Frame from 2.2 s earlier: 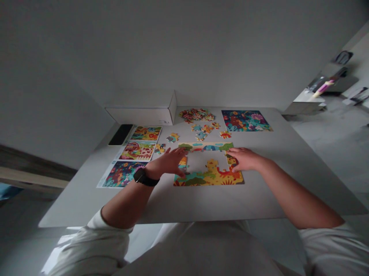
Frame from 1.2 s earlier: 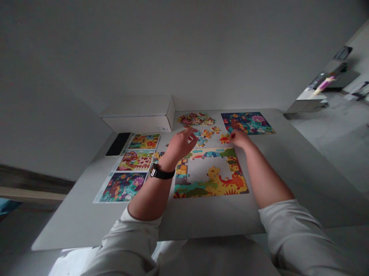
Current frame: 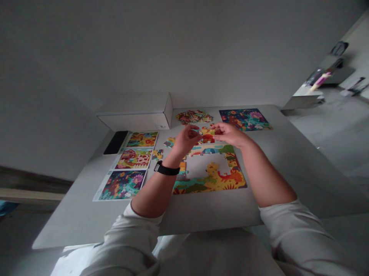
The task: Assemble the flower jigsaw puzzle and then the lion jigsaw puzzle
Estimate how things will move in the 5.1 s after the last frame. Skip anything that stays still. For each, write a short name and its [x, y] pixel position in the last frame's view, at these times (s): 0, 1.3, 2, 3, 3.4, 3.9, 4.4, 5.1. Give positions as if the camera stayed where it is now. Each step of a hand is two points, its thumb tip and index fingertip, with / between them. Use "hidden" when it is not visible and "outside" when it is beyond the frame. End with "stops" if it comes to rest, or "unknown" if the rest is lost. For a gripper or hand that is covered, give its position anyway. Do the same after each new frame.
orange lion-face puzzle piece: [208, 138] [224, 169] stops
left hand: [203, 136]/[198, 130] [217, 162]/[219, 157] [221, 170]/[219, 164] [213, 158]/[214, 154] [180, 134]/[181, 133] [159, 135]/[159, 132] [162, 141]/[162, 138] [171, 145]/[171, 141]
right hand: [211, 138]/[210, 130] [226, 166]/[224, 163] [231, 167]/[229, 164] [223, 155]/[220, 152] [213, 146]/[211, 141] [217, 144]/[216, 139] [218, 144]/[217, 139] [221, 143]/[219, 140]

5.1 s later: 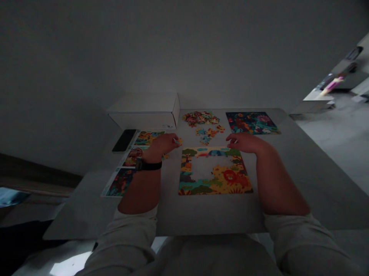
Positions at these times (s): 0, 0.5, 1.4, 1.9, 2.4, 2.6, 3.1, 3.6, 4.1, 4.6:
yellow and dark blue puzzle piece: [165, 156] [165, 156] [165, 156] [165, 156] [174, 146] [175, 144] [175, 144] [176, 144] [200, 142] [204, 145]
light blue and yellow puzzle piece: [178, 141] [177, 142] [185, 140] [184, 136] stops
left hand: [177, 145]/[178, 141] [174, 145]/[173, 142] [178, 143]/[184, 142] [167, 149]/[170, 143] [174, 149]/[173, 145] [169, 139]/[172, 136] [171, 147]/[170, 141] [171, 144]/[170, 141] [197, 142]/[194, 137] [204, 145]/[200, 142]
right hand: [228, 146]/[226, 142] [230, 146]/[227, 143] [226, 147]/[224, 144] [227, 147]/[225, 143] [226, 148]/[224, 145] [226, 148]/[224, 145] [226, 148]/[224, 145] [225, 148]/[224, 145] [212, 144]/[211, 140] [207, 147]/[208, 145]

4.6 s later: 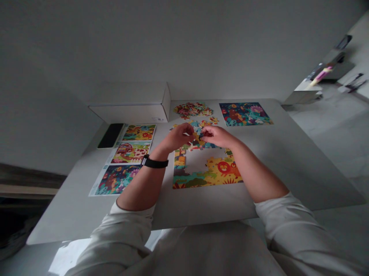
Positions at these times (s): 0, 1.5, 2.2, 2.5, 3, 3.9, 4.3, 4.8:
yellow and dark blue puzzle piece: [197, 138] [202, 156] [201, 156] [201, 155] [203, 162] stops
left hand: [197, 138]/[192, 135] [198, 161]/[197, 161] [198, 162]/[198, 162] [198, 162]/[196, 160] [200, 169]/[198, 163] [182, 166]/[183, 147] [177, 174]/[181, 150] [173, 144]/[171, 138]
right hand: [200, 139]/[201, 138] [207, 163]/[206, 161] [207, 164]/[205, 162] [207, 160]/[204, 158] [208, 162]/[207, 162] [228, 157]/[222, 147] [231, 163]/[224, 150] [229, 146]/[227, 141]

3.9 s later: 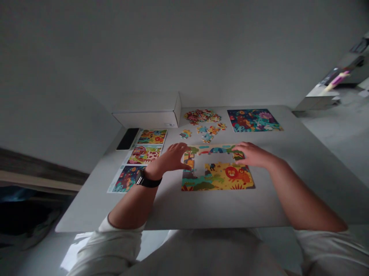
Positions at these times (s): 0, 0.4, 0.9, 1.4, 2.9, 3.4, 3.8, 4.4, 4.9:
light blue and yellow puzzle piece: [186, 133] [186, 133] [186, 133] [186, 132] [202, 155] [203, 155] [199, 164] stops
left hand: [191, 169]/[192, 151] [186, 177]/[190, 154] [183, 147]/[181, 141] [189, 138]/[182, 132] [201, 154]/[194, 149] [200, 154]/[194, 148] [190, 153]/[190, 149] [194, 168]/[195, 161] [194, 167]/[195, 160]
right hand: [236, 162]/[231, 152] [239, 168]/[232, 155] [237, 151]/[235, 146] [241, 148]/[238, 146] [211, 155]/[213, 145] [210, 160]/[207, 152] [207, 167]/[201, 162] [205, 168]/[201, 166] [205, 169]/[201, 167]

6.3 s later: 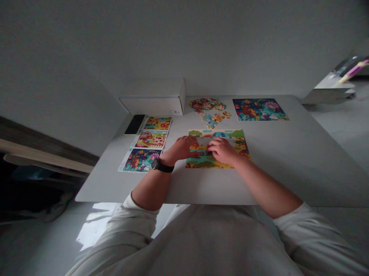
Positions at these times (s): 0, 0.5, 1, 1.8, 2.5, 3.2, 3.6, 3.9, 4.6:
blue elephant puzzle piece: [206, 117] [206, 117] [206, 117] [206, 117] [227, 117] [227, 130] [225, 128] [224, 128] [231, 128]
left hand: [199, 155]/[198, 147] [200, 155]/[197, 146] [193, 138]/[194, 137] [186, 135]/[189, 132] [191, 134]/[192, 131] [222, 134]/[218, 133] [221, 133]/[215, 133] [222, 133]/[217, 133] [204, 118]/[202, 114]
right hand: [213, 151]/[206, 153] [212, 151]/[206, 154] [223, 127]/[220, 125] [210, 120]/[207, 116] [229, 118]/[229, 111] [235, 127]/[234, 124] [227, 138]/[229, 129] [228, 138]/[226, 130] [233, 137]/[233, 130]

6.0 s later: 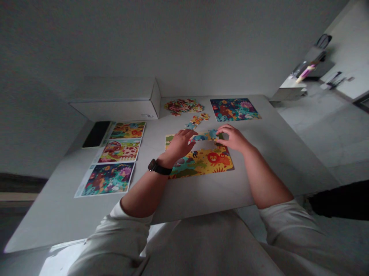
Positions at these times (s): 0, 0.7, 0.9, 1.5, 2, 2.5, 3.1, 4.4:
blue elephant puzzle piece: [212, 135] [200, 142] [200, 142] [200, 142] [201, 142] [196, 142] [195, 143] hidden
light blue patterned puzzle piece: [191, 126] [191, 126] [191, 126] [191, 126] [191, 126] [191, 126] [190, 127] [199, 138]
left hand: [194, 142]/[198, 136] [197, 148]/[198, 140] [197, 148]/[198, 142] [195, 148]/[197, 145] [197, 151]/[199, 150] [195, 158]/[195, 151] [178, 133]/[177, 132] [199, 136]/[194, 137]
right hand: [216, 141]/[216, 137] [206, 149]/[203, 145] [206, 148]/[203, 145] [207, 147]/[203, 146] [207, 147]/[204, 147] [203, 148]/[200, 146] [191, 131]/[192, 125] [203, 144]/[202, 133]

